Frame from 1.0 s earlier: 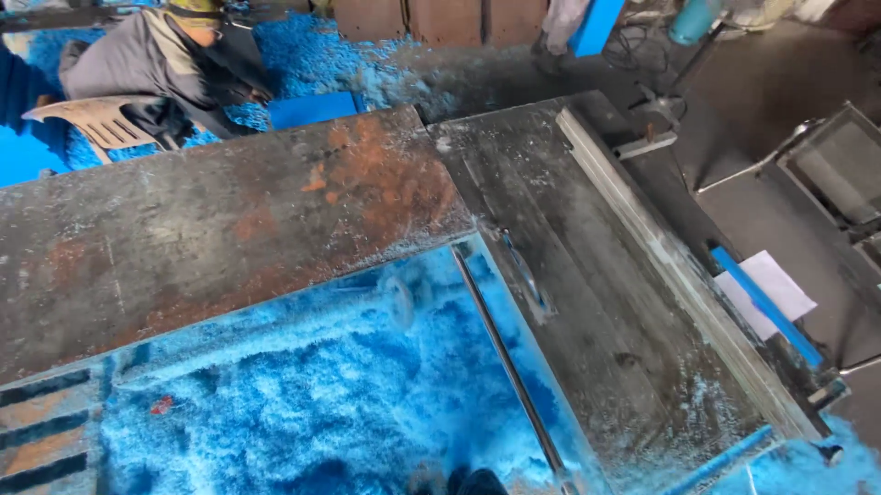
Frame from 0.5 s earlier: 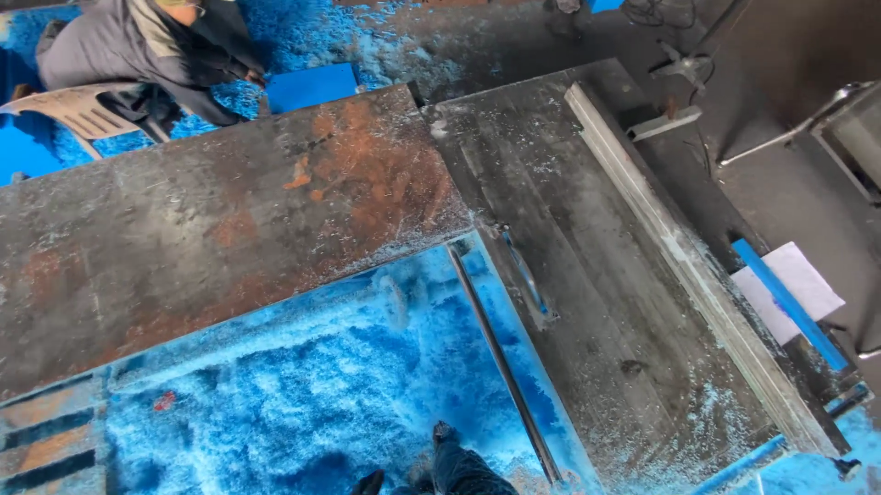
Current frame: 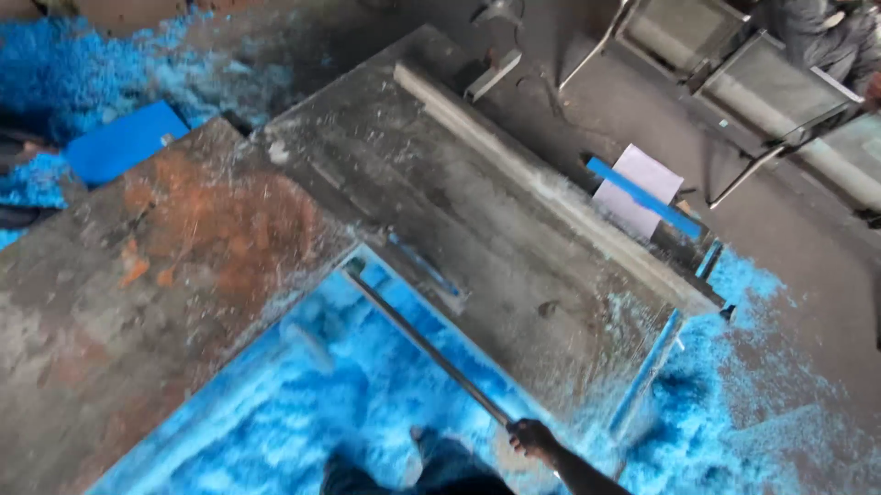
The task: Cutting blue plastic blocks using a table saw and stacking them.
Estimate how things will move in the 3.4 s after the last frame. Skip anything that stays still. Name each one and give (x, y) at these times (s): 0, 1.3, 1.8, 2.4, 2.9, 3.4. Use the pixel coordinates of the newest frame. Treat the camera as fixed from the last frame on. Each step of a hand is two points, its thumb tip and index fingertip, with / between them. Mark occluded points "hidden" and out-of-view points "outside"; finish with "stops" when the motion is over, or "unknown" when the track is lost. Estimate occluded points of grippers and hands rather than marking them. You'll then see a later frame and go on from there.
left hand: (307, 462)/(315, 468) (217, 401)/(182, 379) (207, 401)/(178, 378) (220, 386)/(194, 367) (222, 389)/(183, 367) (205, 380)/(175, 362)
right hand: (516, 426)/(509, 427) (546, 477)/(545, 481) unknown

